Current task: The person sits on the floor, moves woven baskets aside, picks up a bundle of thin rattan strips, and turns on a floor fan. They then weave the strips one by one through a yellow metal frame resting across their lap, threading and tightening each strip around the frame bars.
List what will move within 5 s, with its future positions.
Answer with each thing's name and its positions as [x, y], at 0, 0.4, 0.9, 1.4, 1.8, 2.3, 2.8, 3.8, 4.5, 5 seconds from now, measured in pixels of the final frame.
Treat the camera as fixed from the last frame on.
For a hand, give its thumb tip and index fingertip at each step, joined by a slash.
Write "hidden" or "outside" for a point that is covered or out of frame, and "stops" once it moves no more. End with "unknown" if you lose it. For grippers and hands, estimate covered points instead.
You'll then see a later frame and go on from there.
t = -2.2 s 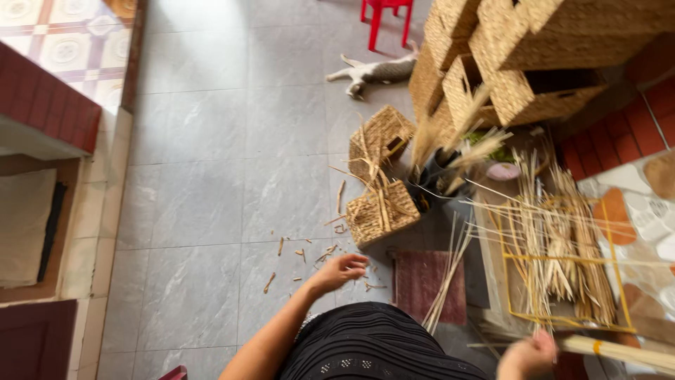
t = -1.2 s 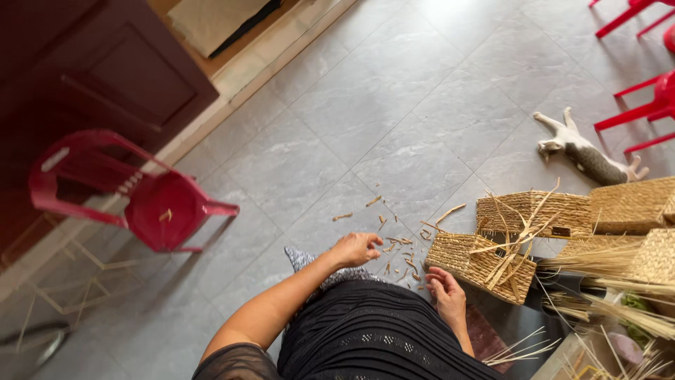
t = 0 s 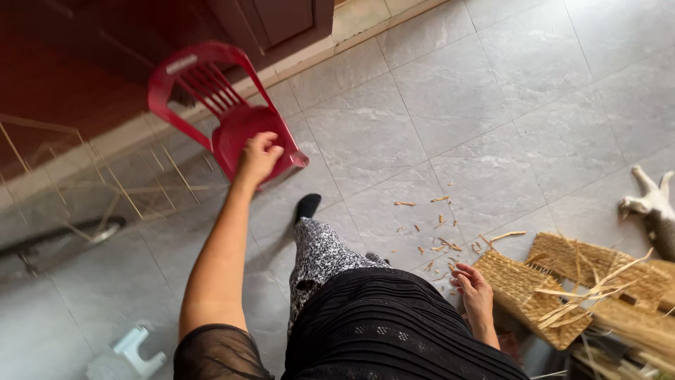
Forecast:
red plastic chair: [227, 121] [239, 138] [236, 146] [269, 160] [354, 146] [474, 237] [518, 209] [451, 226] [453, 243] [431, 264]
left hand: [285, 142]/[276, 127] [200, 77]/[168, 60] [211, 84]/[180, 56] [272, 135]/[260, 126] [364, 176]/[388, 159] [469, 261]/[516, 257] [585, 232]/[599, 221] [507, 238]/[510, 230] [493, 252]/[493, 238] [448, 271]/[448, 257]
right hand: [459, 269]/[457, 259] [403, 279]/[404, 271] [381, 315]/[387, 307] [366, 323]/[370, 318] [348, 352]/[352, 347] outside [483, 374]/[479, 363] outside outside outside

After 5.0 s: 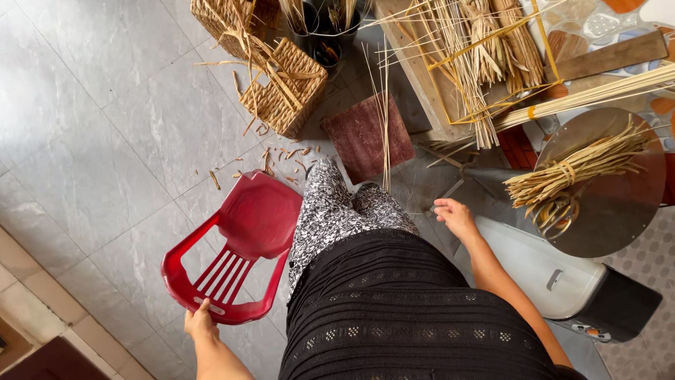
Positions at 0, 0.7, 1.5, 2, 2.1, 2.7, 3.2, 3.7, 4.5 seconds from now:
red plastic chair: [243, 241] [240, 244] [308, 214] [303, 216] [302, 216] [333, 195] [338, 192] [317, 201] [317, 201]
bundle of thin rattan strips: [384, 121] [384, 121] [384, 121] [384, 121] [384, 121] [384, 121] [384, 121] [384, 121] [386, 143]
left hand: [206, 285]/[194, 282] [224, 269]/[215, 278] [323, 168]/[328, 158] [324, 160]/[326, 154] [323, 155]/[325, 150] [318, 150]/[320, 146] [332, 138]/[334, 135] [338, 133]/[338, 132] [255, 79]/[246, 66]
right hand: [432, 205]/[430, 197] [419, 221]/[418, 214] [329, 201]/[330, 197] [305, 210]/[312, 190] [304, 207]/[310, 187] [305, 204]/[308, 189] [310, 204]/[311, 197] [354, 160]/[353, 159] [387, 150]/[391, 150]

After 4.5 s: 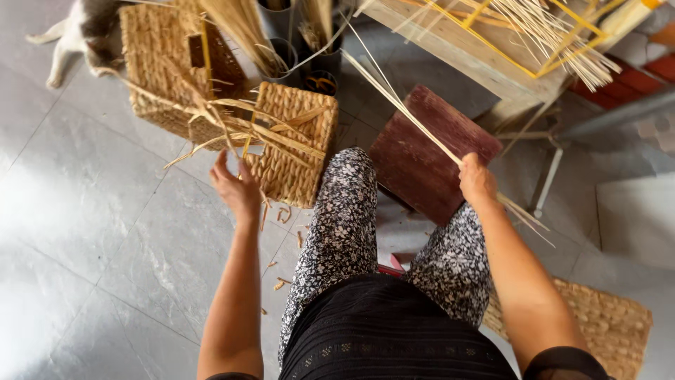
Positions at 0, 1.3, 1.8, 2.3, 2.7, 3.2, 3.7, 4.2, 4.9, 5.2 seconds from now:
bundle of thin rattan strips: [443, 150] [570, 307] [546, 320] [517, 312] stops
white and black air cooler fan: [638, 216] [638, 216] [638, 216] [638, 216] [638, 216] outside outside outside outside outside
right hand: [455, 155]/[460, 153] [558, 360]/[552, 358] [538, 362]/[557, 365] [657, 362]/[671, 367] outside outside outside outside outside outside

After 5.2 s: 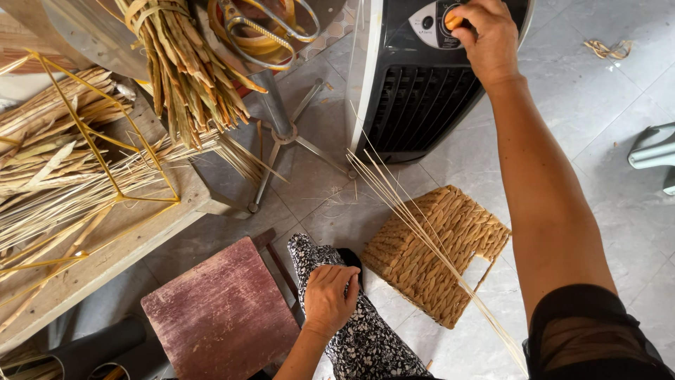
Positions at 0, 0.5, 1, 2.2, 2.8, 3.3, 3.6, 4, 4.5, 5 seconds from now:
bundle of thin rattan strips: [435, 248] [435, 248] [435, 248] [435, 248] [421, 296] [433, 296] [445, 292] [444, 298] [450, 293] [442, 281]
white and black air cooler fan: [427, 76] [422, 79] [430, 81] [438, 93] [414, 146] stops
left hand: [354, 276]/[356, 272] [353, 276]/[355, 271] [353, 276]/[355, 272] [356, 277]/[358, 272] [353, 282]/[352, 278] [339, 323]/[340, 311] outside/[277, 371] outside outside outside
right hand: [455, 28]/[456, 14] [487, 15]/[502, 8] [479, 65]/[492, 53] [479, 99]/[488, 115] [425, 286]/[449, 242] [436, 260]/[440, 259] [445, 248]/[450, 248] [438, 250]/[445, 250] [439, 244]/[444, 243] [429, 235]/[433, 235]

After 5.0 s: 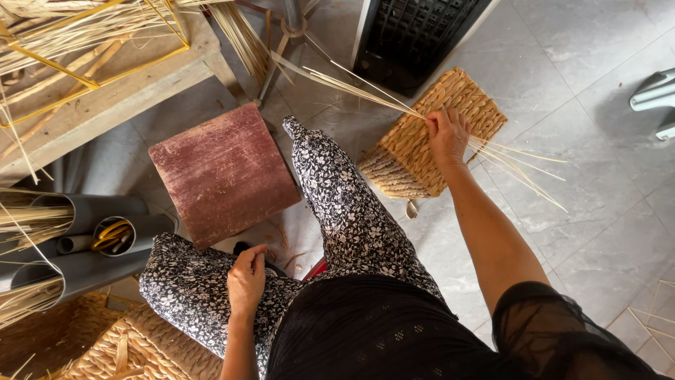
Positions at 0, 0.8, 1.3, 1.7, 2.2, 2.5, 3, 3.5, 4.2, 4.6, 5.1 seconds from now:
bundle of thin rattan strips: [435, 121] [487, 159] [514, 174] [532, 147] [213, 221] [188, 243] [159, 223] [170, 227] [283, 131] [290, 113] [302, 118]
woven basket with cut-out handle: [432, 135] [432, 135] [452, 155] [451, 164] stops
yellow metal basket frame: [86, 47] [86, 47] [86, 47] [86, 47] [86, 47] [86, 47] [86, 47] [86, 47] [86, 47] [89, 25] [98, 21]
left hand: [261, 253]/[263, 247] [264, 251]/[266, 245] [264, 253]/[266, 247] [266, 252]/[267, 246] [252, 237]/[258, 208] [212, 231]/[232, 227] [187, 219]/[207, 206] [236, 217]/[253, 212] [19, 157]/[14, 147] outside outside
right hand: [425, 117]/[430, 116] [485, 146]/[482, 145] [497, 168]/[506, 151] [525, 141]/[516, 141] [288, 222]/[283, 218] [285, 234]/[288, 234] [273, 230]/[269, 238] [273, 223]/[275, 233] [321, 150]/[318, 162] [337, 142]/[332, 156] [338, 141]/[332, 153]

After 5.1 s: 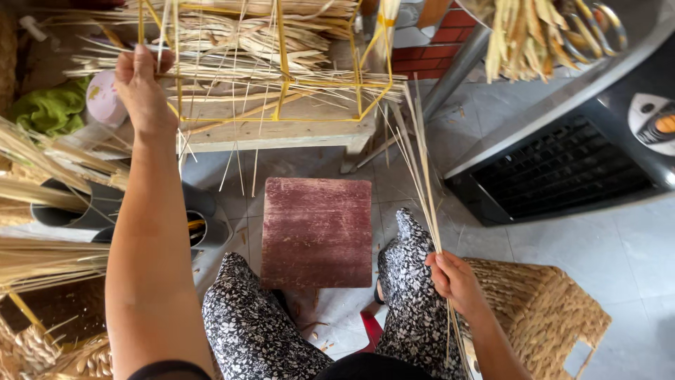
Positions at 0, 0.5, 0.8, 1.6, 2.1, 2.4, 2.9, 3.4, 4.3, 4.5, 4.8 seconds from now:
bundle of thin rattan strips: [433, 232] [443, 240] [473, 268] [469, 283] [438, 248] [437, 245] [438, 245] [437, 242] [458, 234] [453, 239] [408, 270]
yellow metal basket frame: [272, 58] [240, 78] [240, 185] [301, 213] [319, 226] [323, 221] [326, 219] [327, 217] [335, 226] [328, 236] [284, 298]
left hand: [132, 25]/[146, 47] [72, 174]/[103, 169] [117, 309]/[134, 300] [216, 303]/[222, 312] [231, 312]/[231, 302] outside outside outside/[151, 360] outside outside outside/[272, 353]
right hand: [441, 256]/[429, 264] [453, 275]/[444, 284] [482, 297]/[470, 305] [474, 305]/[459, 307] [436, 257]/[425, 258] [437, 258]/[426, 264] [437, 257]/[426, 264] [437, 254]/[429, 260] [455, 251]/[445, 251] [454, 252]/[448, 240] [406, 296]/[395, 291]

